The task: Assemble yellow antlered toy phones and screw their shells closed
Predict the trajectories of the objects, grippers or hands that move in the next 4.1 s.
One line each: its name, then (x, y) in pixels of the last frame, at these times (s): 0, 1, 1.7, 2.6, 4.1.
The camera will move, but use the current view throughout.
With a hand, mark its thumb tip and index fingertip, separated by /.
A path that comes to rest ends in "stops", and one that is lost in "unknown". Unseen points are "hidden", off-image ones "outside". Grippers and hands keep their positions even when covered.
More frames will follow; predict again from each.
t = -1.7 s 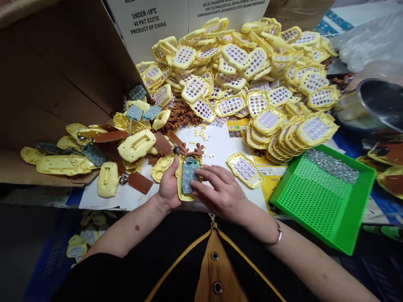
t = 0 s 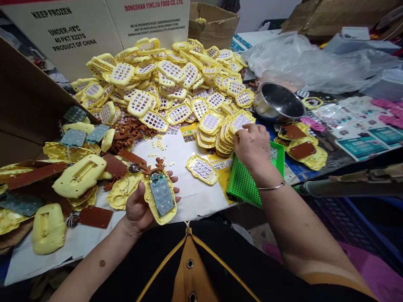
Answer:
yellow antlered toy phone body: (161, 195) (131, 218) (136, 207) (152, 190) (159, 205)
yellow front shell with keypad: (242, 123) (157, 189) (179, 181) (158, 191) (162, 207)
left hand: (143, 183)/(168, 174) (107, 203)/(153, 189) (111, 196)/(144, 179) (160, 189)/(158, 173) (160, 204)/(155, 190)
right hand: (236, 136)/(233, 138) (186, 206)/(176, 177) (186, 190)/(173, 174) (152, 216)/(155, 173) (160, 214)/(164, 210)

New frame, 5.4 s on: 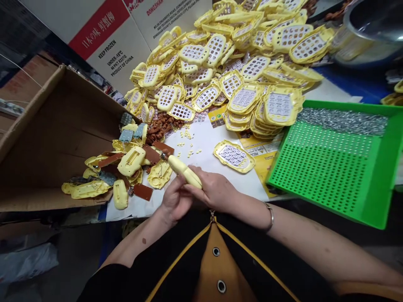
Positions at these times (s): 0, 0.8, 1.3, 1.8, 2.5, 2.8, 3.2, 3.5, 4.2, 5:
yellow antlered toy phone body: (184, 171) (171, 174) (196, 178) (201, 190) (194, 193) (189, 194) (188, 196) (191, 194) (191, 186) (191, 190)
yellow front shell with keypad holes: (234, 156) (234, 156) (234, 156) (234, 156) (234, 156) (234, 156) (234, 156) (234, 156) (223, 152) (195, 144)
yellow front shell with keypad: (186, 169) (178, 171) (191, 182) (201, 192) (194, 195) (190, 196) (188, 197) (192, 196) (192, 188) (191, 192)
left hand: (182, 167)/(189, 165) (163, 178)/(187, 160) (205, 194)/(192, 165) (200, 193)/(205, 182) (191, 198)/(199, 187) (191, 200)/(195, 187) (187, 202)/(197, 191) (187, 202)/(190, 189) (192, 191)/(193, 181) (188, 195)/(193, 185)
right hand: (185, 187)/(185, 167) (186, 200)/(184, 171) (208, 181)/(208, 157) (203, 190)/(200, 185) (194, 193)/(193, 189) (193, 196)/(191, 188) (185, 199)/(189, 198) (199, 196)/(198, 182) (222, 166)/(224, 137) (204, 152)/(192, 132)

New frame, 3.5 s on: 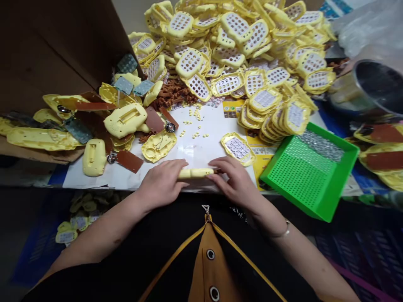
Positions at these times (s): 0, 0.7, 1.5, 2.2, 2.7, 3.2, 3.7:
yellow antlered toy phone body: (195, 174) (194, 166) (193, 170) (189, 168) (193, 170) (194, 170) (190, 168)
yellow front shell with keypad holes: (237, 148) (237, 140) (215, 123) (238, 112) (256, 117) (252, 129) (354, 87)
left hand: (186, 181)/(191, 169) (195, 170)/(195, 162) (190, 174)/(195, 166) (188, 173)/(194, 166) (192, 174)/(195, 166) (194, 173)/(197, 167) (189, 172)/(193, 163)
right hand: (208, 177)/(208, 162) (232, 153)/(244, 125) (219, 134)/(221, 106) (232, 126)/(253, 93) (244, 135)/(288, 98) (276, 123)/(241, 123) (374, 93)/(324, 87)

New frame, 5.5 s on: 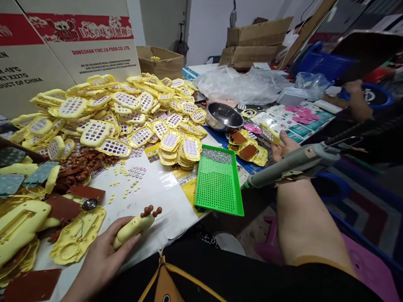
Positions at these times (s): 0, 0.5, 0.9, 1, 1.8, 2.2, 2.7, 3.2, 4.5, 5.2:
yellow antlered toy phone body: (133, 231) (126, 221) (142, 219) (147, 217) (192, 201) (182, 191) (194, 195) stops
gray electric screwdriver: (293, 165) (293, 165) (293, 165) (283, 176) (275, 148) (268, 147) (271, 160) (271, 166) (266, 148) (256, 147)
left hand: (138, 234)/(135, 221) (124, 211)/(128, 201) (144, 211)/(147, 202) (151, 209)/(154, 200) (200, 207)/(201, 203) (184, 182)/(187, 180) (202, 187)/(200, 184) (204, 188)/(200, 183) stops

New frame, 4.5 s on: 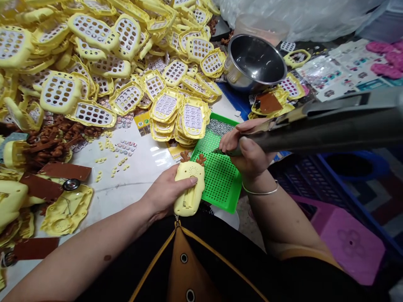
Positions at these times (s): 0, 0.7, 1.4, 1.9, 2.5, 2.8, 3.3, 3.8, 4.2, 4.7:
yellow antlered toy phone body: (189, 188) (189, 189) (189, 191) (187, 192) (182, 179) (182, 178) (176, 171) stops
gray electric screwdriver: (321, 128) (300, 124) hidden hidden (313, 125) (294, 126) hidden hidden hidden (332, 140)
left hand: (203, 179)/(198, 170) (203, 179)/(198, 170) (205, 183)/(199, 175) (204, 186)/(202, 178) (184, 164)/(184, 157) (184, 165)/(183, 157) (178, 163)/(171, 153) (182, 165)/(174, 155) stops
right hand: (241, 142)/(240, 129) (226, 140)/(227, 130) (241, 200)/(236, 180) (231, 218)/(229, 202) (233, 139)/(230, 130) (223, 141)/(224, 131) (273, 172)/(266, 155) (269, 234)/(249, 210) (245, 243)/(239, 227) (244, 146)/(242, 133)

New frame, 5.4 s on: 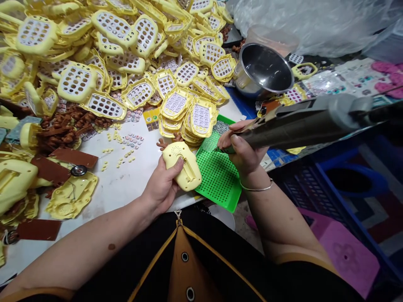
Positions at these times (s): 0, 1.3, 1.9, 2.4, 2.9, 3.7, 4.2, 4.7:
yellow antlered toy phone body: (182, 165) (182, 166) (183, 173) (108, 190) (89, 249) outside hidden hidden
gray electric screwdriver: (296, 126) hidden (211, 296) (304, 250) outside hidden hidden hidden
left hand: (187, 157)/(179, 148) (186, 158)/(177, 151) (185, 163)/(178, 157) (84, 167)/(113, 174) (32, 268)/(77, 226) outside outside outside
right hand: (231, 137)/(232, 128) (222, 269)/(212, 242) (218, 271)/(227, 266) (246, 213)/(242, 183) (81, 268)/(105, 222) outside/(92, 271) (95, 297)/(96, 277) (42, 201)/outside

